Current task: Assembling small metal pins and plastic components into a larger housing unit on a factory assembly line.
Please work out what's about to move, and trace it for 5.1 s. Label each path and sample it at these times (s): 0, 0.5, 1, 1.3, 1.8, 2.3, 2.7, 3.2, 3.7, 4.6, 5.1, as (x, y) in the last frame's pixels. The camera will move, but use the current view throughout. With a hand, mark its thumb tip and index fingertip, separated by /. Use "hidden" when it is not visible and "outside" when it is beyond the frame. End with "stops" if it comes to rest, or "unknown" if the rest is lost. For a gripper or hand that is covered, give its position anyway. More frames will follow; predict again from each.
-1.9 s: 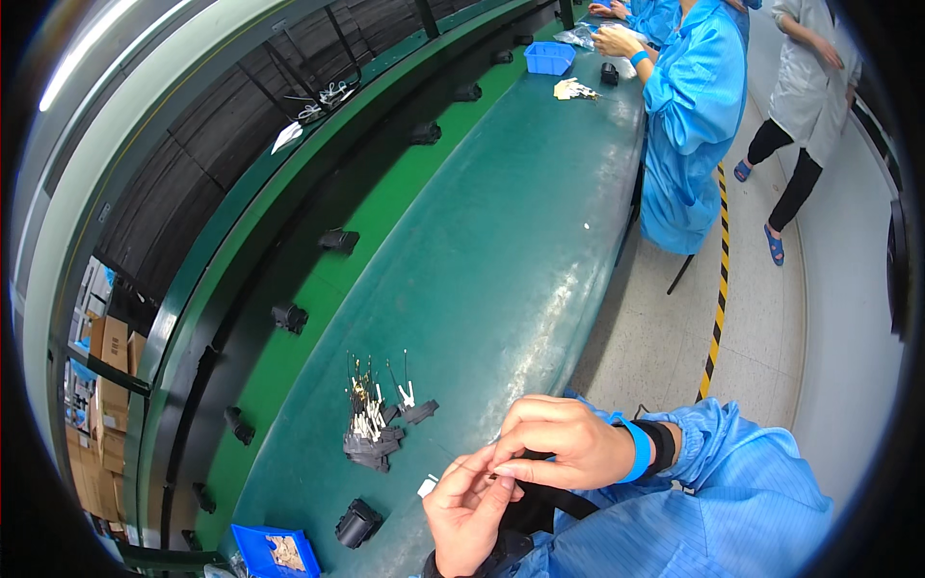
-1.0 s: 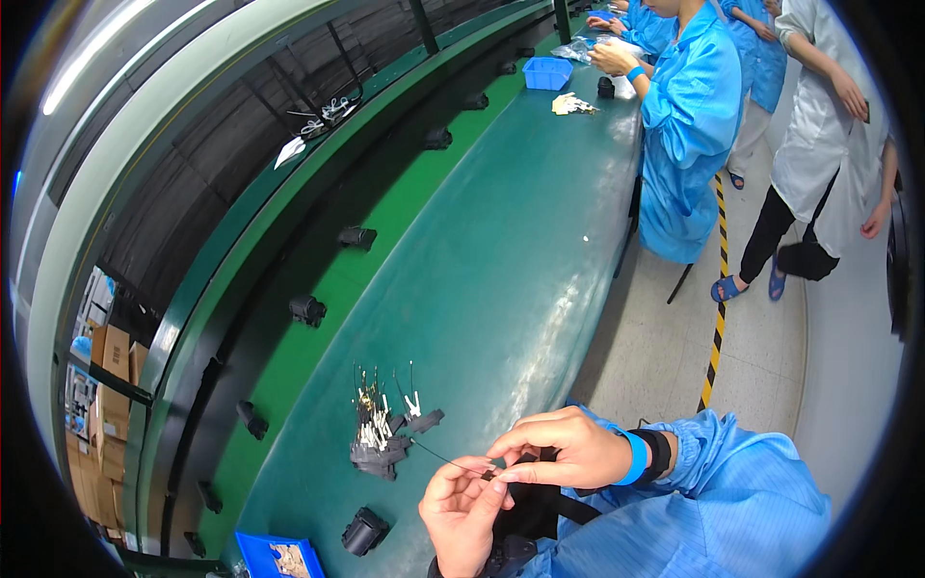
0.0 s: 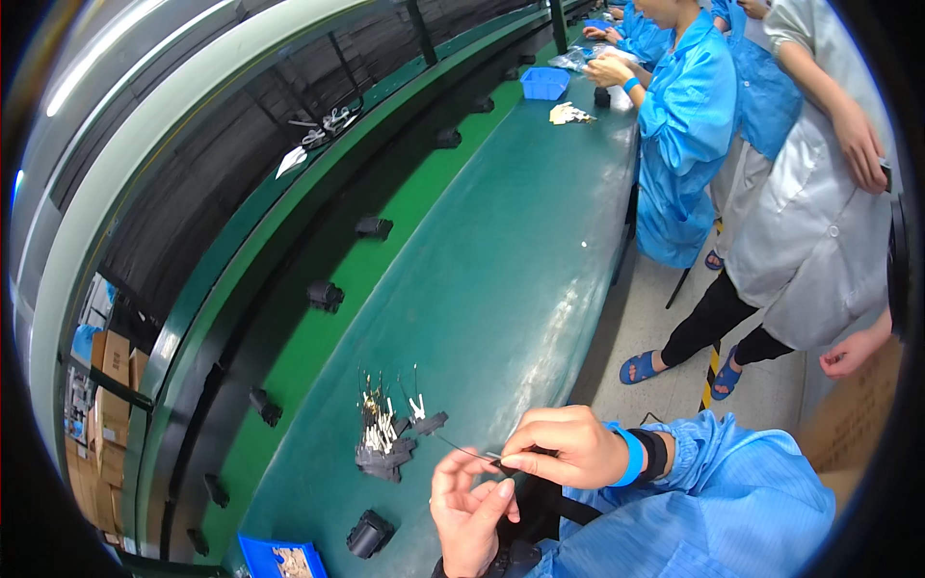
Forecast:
black plastic housing: (370, 535) (370, 535) (370, 535) (370, 535) (387, 548) (375, 535) (398, 524) (394, 523) (395, 517) (396, 505) (394, 525)
black flexible antenna with wire and white sleeve: (504, 465) (488, 455) (471, 444) (436, 464) (422, 491) (400, 535) (416, 525) (408, 516) (390, 506) (425, 492) (378, 539)
left hand: (507, 486)/(461, 446) (490, 489)/(465, 457) (339, 572)/(288, 560) (390, 570)/(318, 543) (413, 554)/(370, 538) (406, 538)/(380, 525) (407, 540)/(399, 522) (413, 547)/(387, 516) (376, 538)/(374, 504) (373, 530)/(356, 498) (389, 548)/(376, 510)
right hand: (511, 461)/(510, 454) (472, 478)/(473, 471) (478, 439)/(480, 439) (439, 456)/(443, 453) (431, 486)/(431, 484) (413, 536)/(405, 532) (422, 516)/(415, 514) (420, 513)/(413, 512) (412, 508)/(407, 512) (434, 483)/(428, 485) (398, 538)/(400, 532)

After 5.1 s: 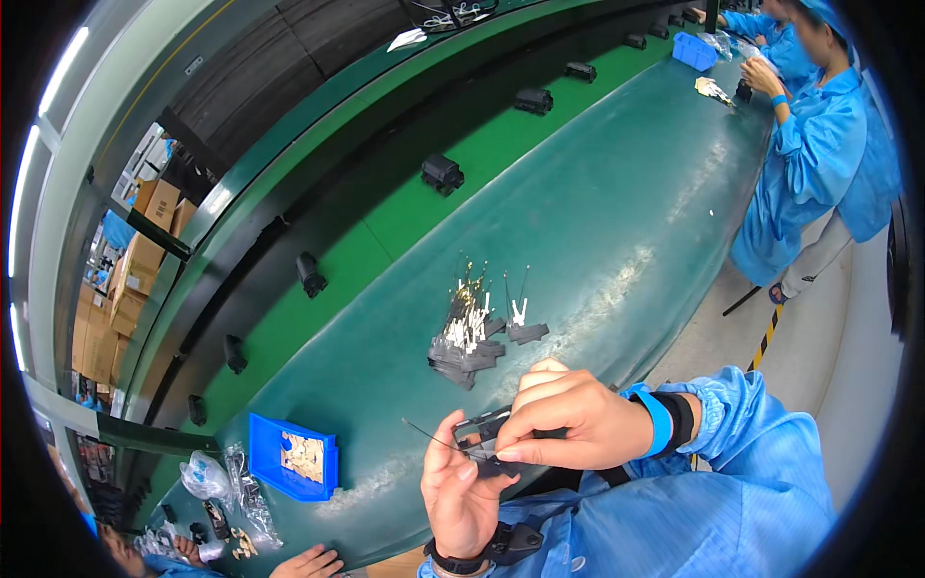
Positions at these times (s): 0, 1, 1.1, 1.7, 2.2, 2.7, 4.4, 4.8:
black plastic housing: (487, 438) (502, 421) (503, 420) (505, 424) (505, 426) (500, 427) (515, 460) (501, 445)
black flexible antenna with wire and white sleeve: (483, 455) (489, 452) (490, 451) (496, 456) (496, 459) (491, 462) (496, 448) (505, 437)
left hand: (468, 464)/(459, 413) (483, 470)/(458, 424) (482, 472)/(457, 425) (499, 476)/(453, 430) (505, 479)/(456, 432) (503, 480)/(452, 436) (496, 460)/(501, 449) (497, 457)/(481, 425)
right hand: (511, 457)/(513, 450) (508, 447)/(508, 439) (509, 447)/(508, 439) (516, 454)/(512, 446) (517, 455)/(513, 451) (515, 457)/(510, 456) (511, 451)/(512, 441) (524, 432)/(528, 424)

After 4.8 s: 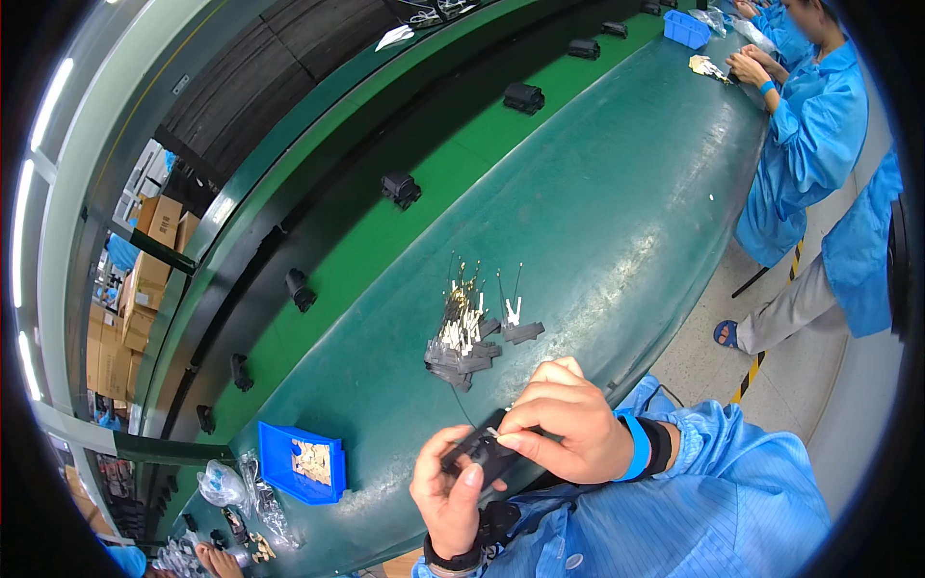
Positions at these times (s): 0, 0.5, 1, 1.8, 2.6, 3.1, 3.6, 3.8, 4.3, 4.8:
black plastic housing: (486, 452) (485, 429) stops
black flexible antenna with wire and white sleeve: (484, 447) (480, 453) (480, 458) (477, 463) (476, 461) (476, 461) (476, 459) (476, 458) (477, 459) (466, 452)
left hand: (482, 465)/(467, 432) (479, 480)/(452, 411) (486, 484)/(458, 414) (489, 482)/(457, 421) (487, 476)/(457, 423) (487, 473)/(456, 423) (488, 473)/(455, 423) (487, 472)/(454, 424) (489, 469)/(456, 425) (474, 465)/(445, 419)
right hand: (503, 441)/(507, 434) (499, 455)/(499, 448) (505, 455)/(501, 450) (504, 460)/(501, 458) (500, 465)/(502, 456) (499, 463)/(500, 455) (500, 462)/(498, 454) (502, 453)/(501, 454) (502, 456)/(501, 455) (498, 469)/(496, 442)

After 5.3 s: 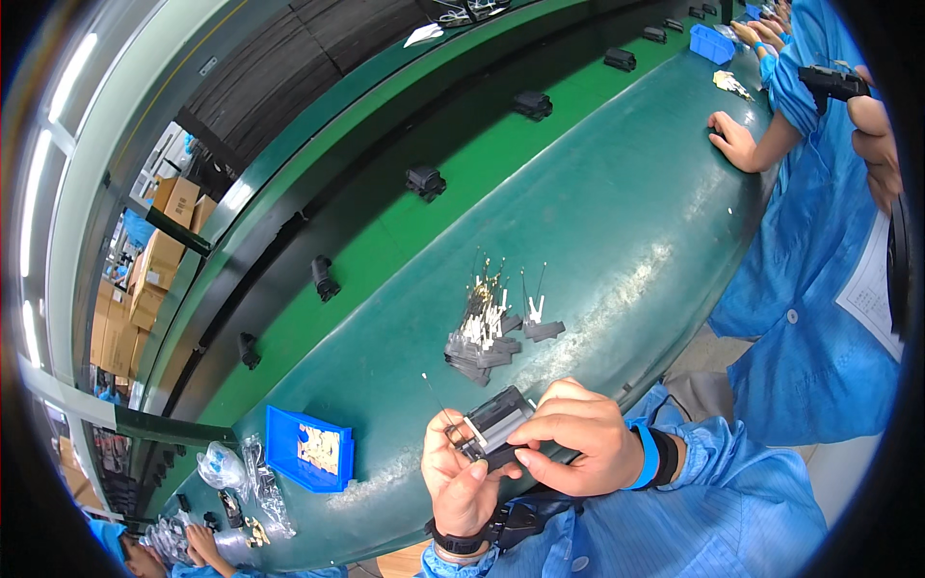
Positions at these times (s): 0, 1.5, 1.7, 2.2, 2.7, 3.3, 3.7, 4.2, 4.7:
left hand: (480, 462)/(458, 414) (491, 459)/(455, 417) (495, 460)/(457, 417) (490, 462)/(464, 420) (489, 463)/(470, 424) (485, 461)/(467, 421) (491, 461)/(469, 425) (488, 459)/(470, 429) (500, 463)/(453, 412)
right hand: (523, 453)/(518, 441) (521, 444)/(517, 437) (521, 445)/(517, 422) (503, 452)/(510, 442) (510, 434)/(509, 406) (520, 423)/(494, 388) (520, 424)/(495, 389) (521, 428)/(496, 395) (525, 421)/(499, 388)

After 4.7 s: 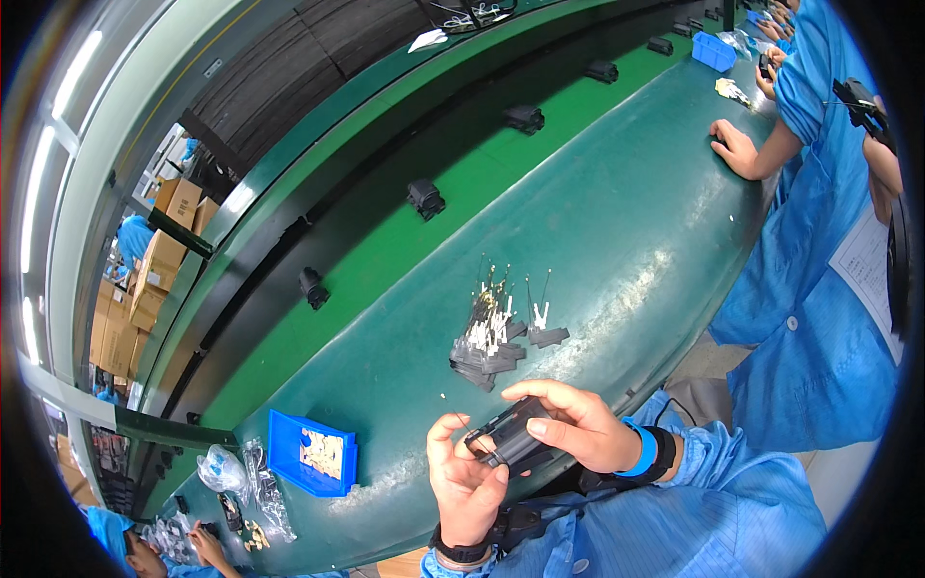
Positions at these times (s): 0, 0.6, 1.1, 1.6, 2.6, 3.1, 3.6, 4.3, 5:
black plastic housing: (516, 438) (514, 439) (512, 441) (511, 443) (516, 437) (514, 432) (514, 432) (510, 421) (489, 397)
black flexible antenna with wire and white sleeve: (490, 458) (488, 456) (489, 456) (487, 458) (489, 456) (490, 443) (490, 444) (487, 440) hidden
left hand: (508, 467)/(460, 417) (498, 465)/(460, 414) (499, 466)/(464, 414) (505, 468)/(459, 424) (496, 467)/(459, 419) (490, 457)/(454, 412) (500, 458)/(460, 416) (511, 457)/(466, 414) (495, 431)/(441, 373)
right hand: (532, 424)/(506, 392) (531, 426)/(506, 393) (530, 430)/(504, 396) (527, 437)/(502, 401) (506, 448)/(501, 406) (507, 452)/(495, 400) (509, 450)/(494, 403) (505, 436)/(485, 394) (540, 406)/(544, 354)

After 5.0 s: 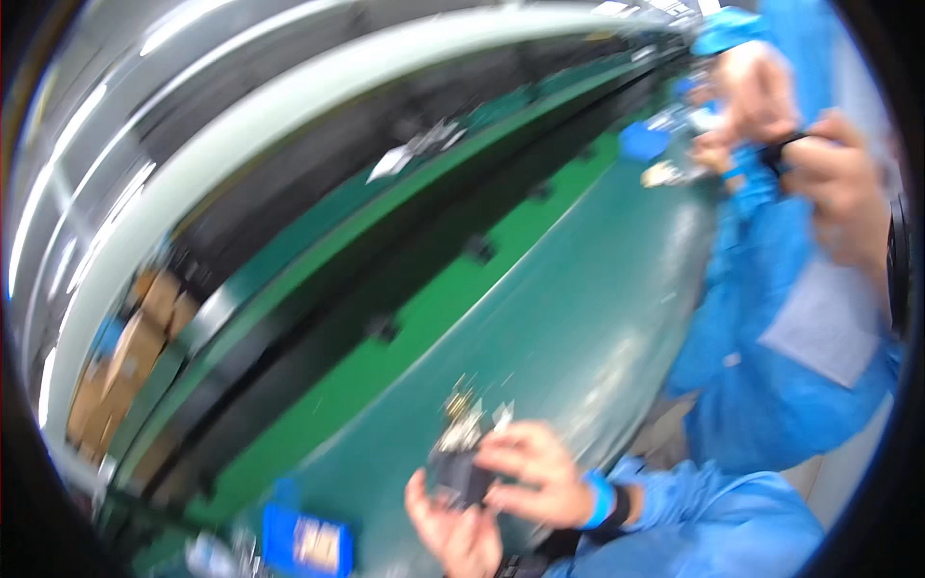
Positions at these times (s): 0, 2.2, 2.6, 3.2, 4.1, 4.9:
black plastic housing: (462, 475) hidden hidden hidden outside outside
left hand: (472, 499)/(422, 465) (472, 488)/(424, 487) (483, 492)/(472, 490) (473, 513)/(430, 515) outside outside
right hand: (504, 476)/(498, 436) (698, 319)/(700, 293) (670, 304)/(669, 284) (545, 454)/(542, 443) outside outside

